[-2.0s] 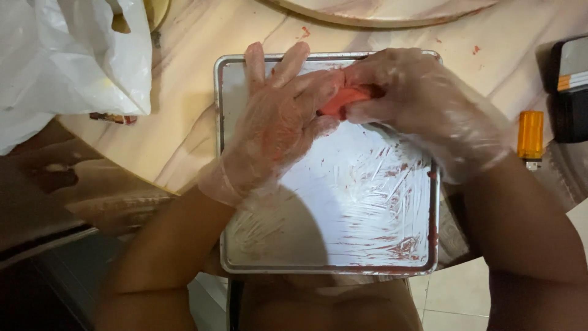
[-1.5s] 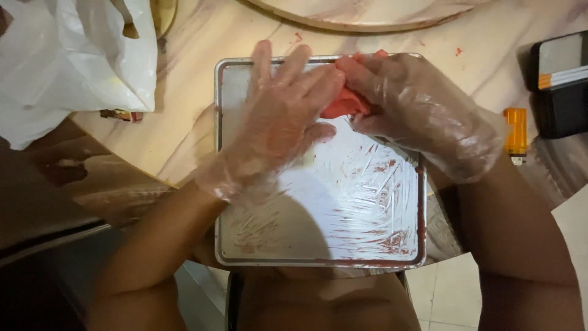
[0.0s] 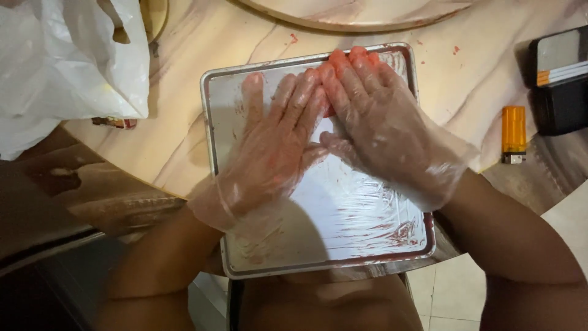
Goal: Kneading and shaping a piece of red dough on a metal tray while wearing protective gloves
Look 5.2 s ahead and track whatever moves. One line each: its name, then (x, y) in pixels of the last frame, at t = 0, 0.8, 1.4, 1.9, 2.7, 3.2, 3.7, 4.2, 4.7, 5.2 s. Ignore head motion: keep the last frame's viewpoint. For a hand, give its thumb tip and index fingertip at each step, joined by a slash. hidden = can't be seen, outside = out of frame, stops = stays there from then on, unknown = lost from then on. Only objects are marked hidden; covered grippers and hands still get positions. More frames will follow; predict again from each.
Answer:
red dough: (333, 99) (322, 101) (323, 100) (328, 99) (313, 100) (311, 102) (307, 96) (318, 101) (321, 96) (340, 97)
square metal tray: (319, 161) (313, 164) (313, 164) (313, 164) (313, 164) (306, 167) (307, 168) (313, 167) stops
left hand: (332, 151)/(321, 90) (319, 129)/(309, 75) (310, 118)/(299, 85) (302, 117)/(299, 88) (292, 129)/(298, 60) (274, 114)/(293, 86) (292, 152)/(276, 68) (314, 149)/(297, 54) (312, 142)/(313, 67) (338, 166)/(335, 91)
right hand: (321, 140)/(325, 70) (298, 132)/(314, 92) (309, 127)/(317, 103) (349, 116)/(358, 92) (299, 142)/(303, 61) (288, 143)/(279, 89) (265, 140)/(252, 97) (366, 65)/(325, 96) (313, 144)/(310, 88) (336, 140)/(344, 80)

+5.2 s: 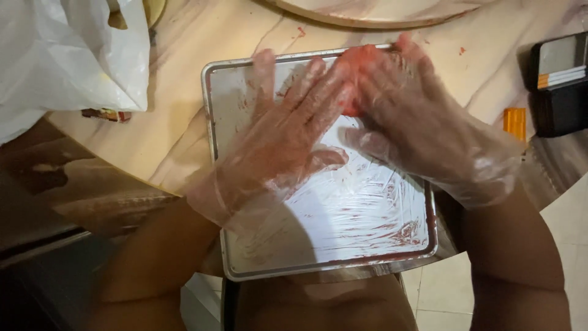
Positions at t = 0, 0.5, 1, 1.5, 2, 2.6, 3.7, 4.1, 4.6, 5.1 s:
red dough: (351, 92) (355, 90) (320, 98) (330, 95) (335, 94) (319, 105) (327, 100) (331, 99) (319, 115) (324, 108)
left hand: (345, 163)/(344, 85) (334, 150)/(349, 76) (295, 137)/(285, 36) (292, 139)/(280, 42) (286, 137)/(279, 41) (293, 133)/(264, 28) (289, 130)/(263, 37) (289, 127)/(264, 36) (291, 124)/(264, 37) (293, 131)/(266, 45)
right hand: (346, 137)/(356, 75) (354, 122)/(364, 97) (272, 120)/(292, 30) (312, 115)/(342, 28) (372, 102)/(376, 28) (294, 79)/(293, 100) (327, 80)/(299, 76) (376, 63)/(362, 53) (391, 110)/(363, 56) (378, 72)/(381, 61)

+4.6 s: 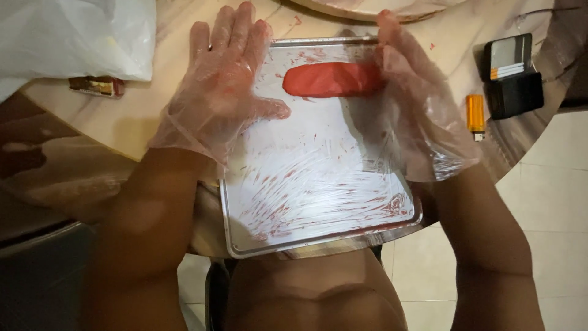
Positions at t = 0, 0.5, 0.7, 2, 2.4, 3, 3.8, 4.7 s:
red dough: (333, 80) (330, 80) (331, 77) (327, 80) (320, 75) (331, 78) stops
left hand: (289, 106)/(263, 22) (293, 110)/(266, 30) (290, 105)/(266, 25) (290, 105)/(272, 24) (285, 109)/(268, 46) (285, 113)/(266, 44) (286, 109)/(267, 49) (284, 114)/(263, 42)
right hand: (400, 70)/(372, 27) (380, 46)/(383, 36) (391, 17)/(389, 25) (324, 43)/(309, 42) (288, 97)/(296, 33) (359, 102)/(368, 32) (361, 83)/(366, 38) (337, 90)/(351, 37)

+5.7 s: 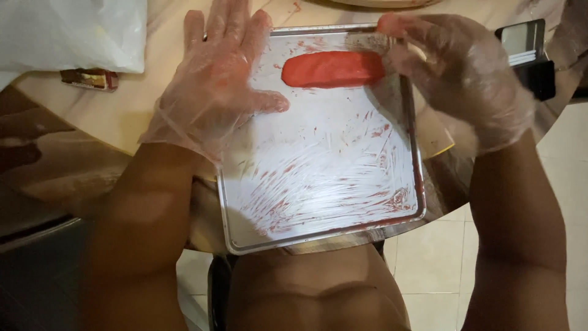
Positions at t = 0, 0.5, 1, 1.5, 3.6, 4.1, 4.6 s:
red dough: (333, 69) (323, 75) (332, 72) (335, 71) (365, 49) (358, 57) (361, 50)
square metal tray: (319, 137) (320, 138) (319, 139) (320, 137) (364, 102) stops
left hand: (289, 103)/(265, 33) (285, 103)/(266, 31) (288, 108)/(263, 34) (290, 107)/(264, 45) (317, 31)/outside (305, 53)/outside outside
right hand: (382, 52)/(378, 20) (270, 34)/(277, 64) (321, 28)/(312, 52) (356, 15)/(332, 32) (378, 16)/outside (409, 15)/(413, 1) (409, 20)/(400, 21)

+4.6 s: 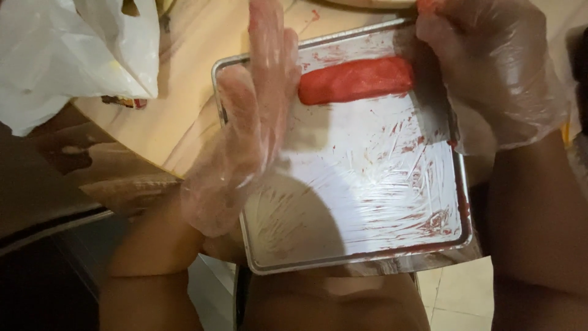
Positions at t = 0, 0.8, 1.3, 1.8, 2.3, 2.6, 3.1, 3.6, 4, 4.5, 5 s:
red dough: (356, 80) (338, 80) (310, 92) (341, 93) (340, 87) (338, 95) (351, 85) (344, 93) (334, 88) (344, 86) (339, 83)
square metal tray: (345, 147) (329, 153) (304, 165) (321, 166) (323, 165) (325, 163) (327, 162) (325, 170) (330, 163) (337, 154) (332, 145)
left hand: (218, 80)/outside (313, 113)/(332, 73) (269, 115)/(292, 61) (287, 111)/(294, 52) (292, 122)/(300, 45) (289, 81)/(313, 53) (296, 113)/(305, 51) (329, 101)/(322, 73) (355, 113)/(349, 64) (339, 115)/(332, 64) (342, 106)/(325, 67)
right hand: (428, 22)/(416, 26) (290, 133)/(314, 55) (260, 142)/(285, 62) (299, 132)/(326, 72) (274, 133)/(315, 54) (291, 127)/(315, 58) (375, 108)/(416, 38) (350, 106)/(346, 62) (336, 92)/(359, 81) (370, 87)/(391, 82) (335, 102)/(353, 61)

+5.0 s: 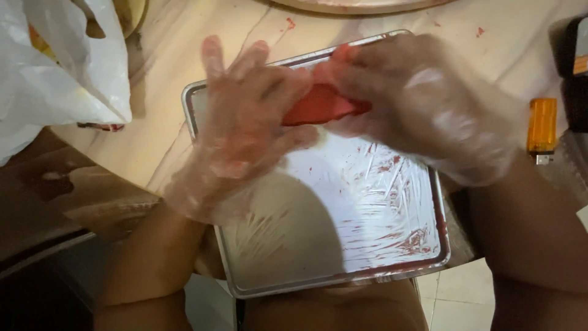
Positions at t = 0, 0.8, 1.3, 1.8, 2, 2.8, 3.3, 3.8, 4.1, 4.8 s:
red dough: (322, 105) (322, 101) (333, 99) (334, 100) (335, 101) (338, 104) (320, 106) (317, 107) (315, 117) (292, 99)
square metal tray: (317, 167) (317, 165) (315, 166) (317, 169) (317, 169) (319, 176) (307, 182) (307, 178) (309, 184) (311, 170)
left hand: (325, 131)/(307, 88) (295, 116)/(277, 102) (290, 138)/(292, 96) (265, 87)/(272, 71) (281, 120)/(273, 82) (306, 107)/(317, 89) (262, 105)/(272, 81) (248, 95)/(257, 54) (246, 88)/(258, 55) (261, 81)/(261, 93)
right hand: (318, 123)/(336, 82) (352, 118)/(353, 80) (396, 31)/(387, 67) (391, 50)/(374, 72) (382, 49)/(361, 73) (347, 63)/(331, 84) (348, 51)/(339, 69) (305, 63)/(300, 76) (301, 87)/(285, 88) (293, 75)/(284, 88)

